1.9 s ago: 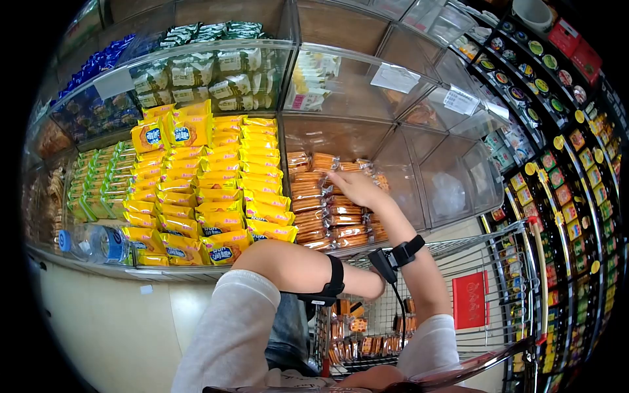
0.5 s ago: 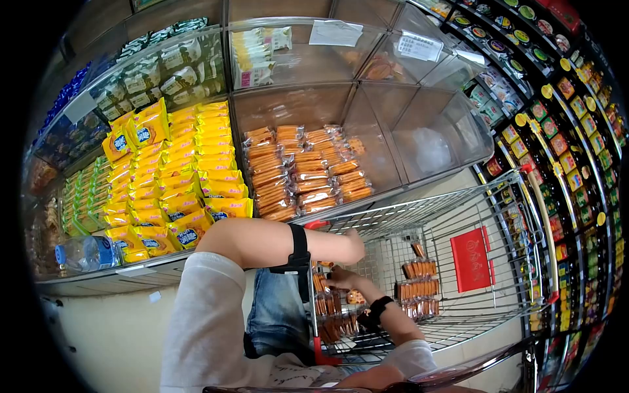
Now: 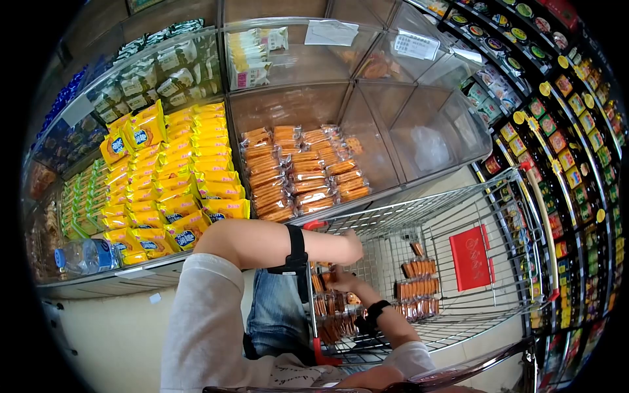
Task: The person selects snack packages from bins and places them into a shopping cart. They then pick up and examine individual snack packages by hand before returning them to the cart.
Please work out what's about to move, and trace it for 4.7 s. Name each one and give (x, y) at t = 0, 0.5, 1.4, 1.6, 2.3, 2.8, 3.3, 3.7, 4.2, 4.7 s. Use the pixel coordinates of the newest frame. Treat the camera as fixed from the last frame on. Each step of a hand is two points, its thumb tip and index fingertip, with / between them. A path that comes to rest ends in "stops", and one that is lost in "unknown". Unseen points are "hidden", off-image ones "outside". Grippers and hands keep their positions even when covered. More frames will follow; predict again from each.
stack of orange wrapped biscuit packets: hidden (370, 266) (374, 277) (376, 270) (385, 266) stops
left hand: (336, 259)/(344, 252) (351, 264)/(373, 248) (381, 286)/(409, 254) (382, 279)/(407, 250) (390, 275)/(407, 249) (389, 274)/(405, 248) (390, 275)/(403, 248) (395, 276)/(408, 247) (398, 278)/(405, 252) (398, 275)/(407, 244)
right hand: (324, 282)/(331, 261) (371, 271)/(370, 246) (401, 273)/(393, 255) (405, 267)/(403, 247) (417, 264)/(414, 256) (418, 265)/(414, 255) (417, 262)/(413, 255) (419, 259)/(411, 253) (421, 251)/(409, 252) (422, 251)/(410, 252)

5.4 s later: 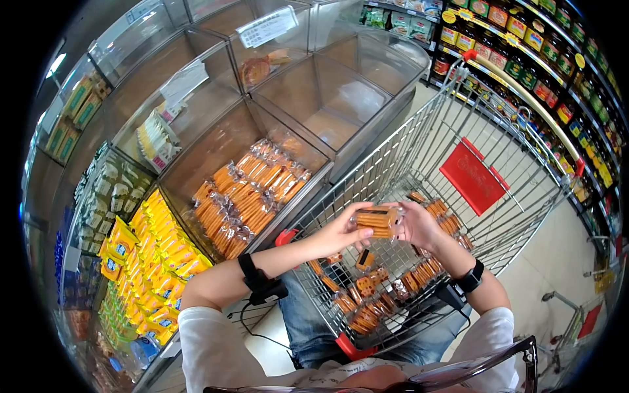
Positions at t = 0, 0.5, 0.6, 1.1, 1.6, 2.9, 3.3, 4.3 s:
stack of orange wrapped biscuit packets: (377, 222) (387, 207) (393, 196) (307, 117) (266, 166) (257, 163) stops
left hand: (372, 231)/(375, 205) (361, 208)/(371, 215) (364, 212)/(374, 216) (329, 258)/(327, 247) (335, 260)/(341, 251) (328, 259)/(334, 248) stops
right hand: (403, 201)/(385, 208) (388, 219)/(383, 205) (392, 210)/(386, 195) (298, 134)/(293, 110) (260, 174)/(248, 160) (330, 278)/(323, 260) (329, 278)/(326, 262) (320, 274)/(321, 259)

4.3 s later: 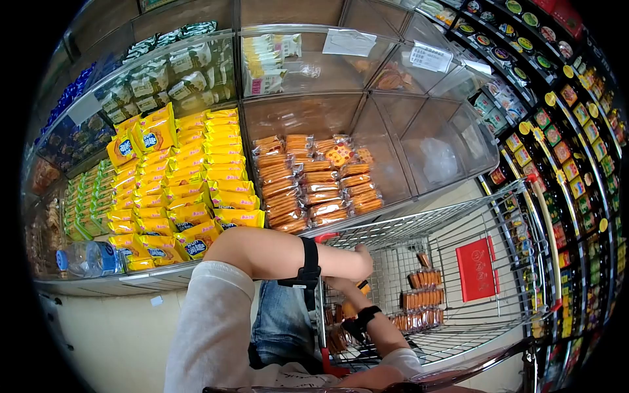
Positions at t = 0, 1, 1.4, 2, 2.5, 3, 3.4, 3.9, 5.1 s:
stack of orange biscuit packets with red-dotted label: hidden (398, 283) (401, 283) (413, 272) (420, 270) (418, 264) (419, 265) (416, 273) (416, 278)
left hand: (338, 271)/(345, 262) (387, 281)/(410, 263) (389, 288)/(408, 263) (415, 276)/(396, 284) (423, 249)/(419, 259) (414, 254)/(412, 242) (414, 256)/(413, 249) (416, 279)/(411, 266) (415, 280)/(409, 271)
right hand: (318, 279)/(323, 266) (412, 286)/(411, 255) (418, 276)/(413, 257) (424, 281)/(425, 257) (427, 268)/(424, 261) (437, 261)/(423, 259) (440, 261)/(422, 260) stops

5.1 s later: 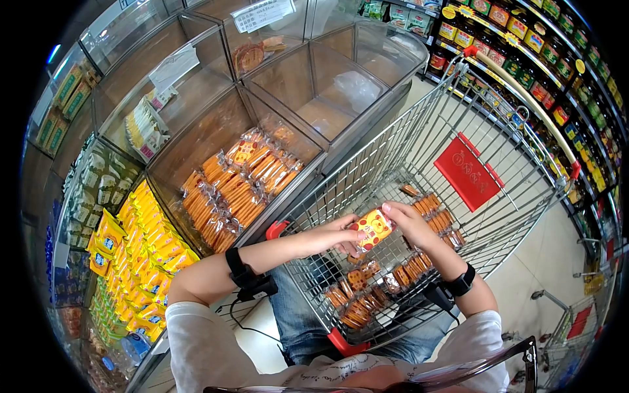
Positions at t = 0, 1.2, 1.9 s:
stack of orange biscuit packets with red-dotted label: (371, 229) (375, 210) (213, 119)
left hand: (364, 235)/(365, 224) (363, 231)/(352, 210) (349, 267)/(355, 241)
right hand: (384, 205)/(375, 210) (377, 215)/(377, 193) (217, 132)/(216, 105)

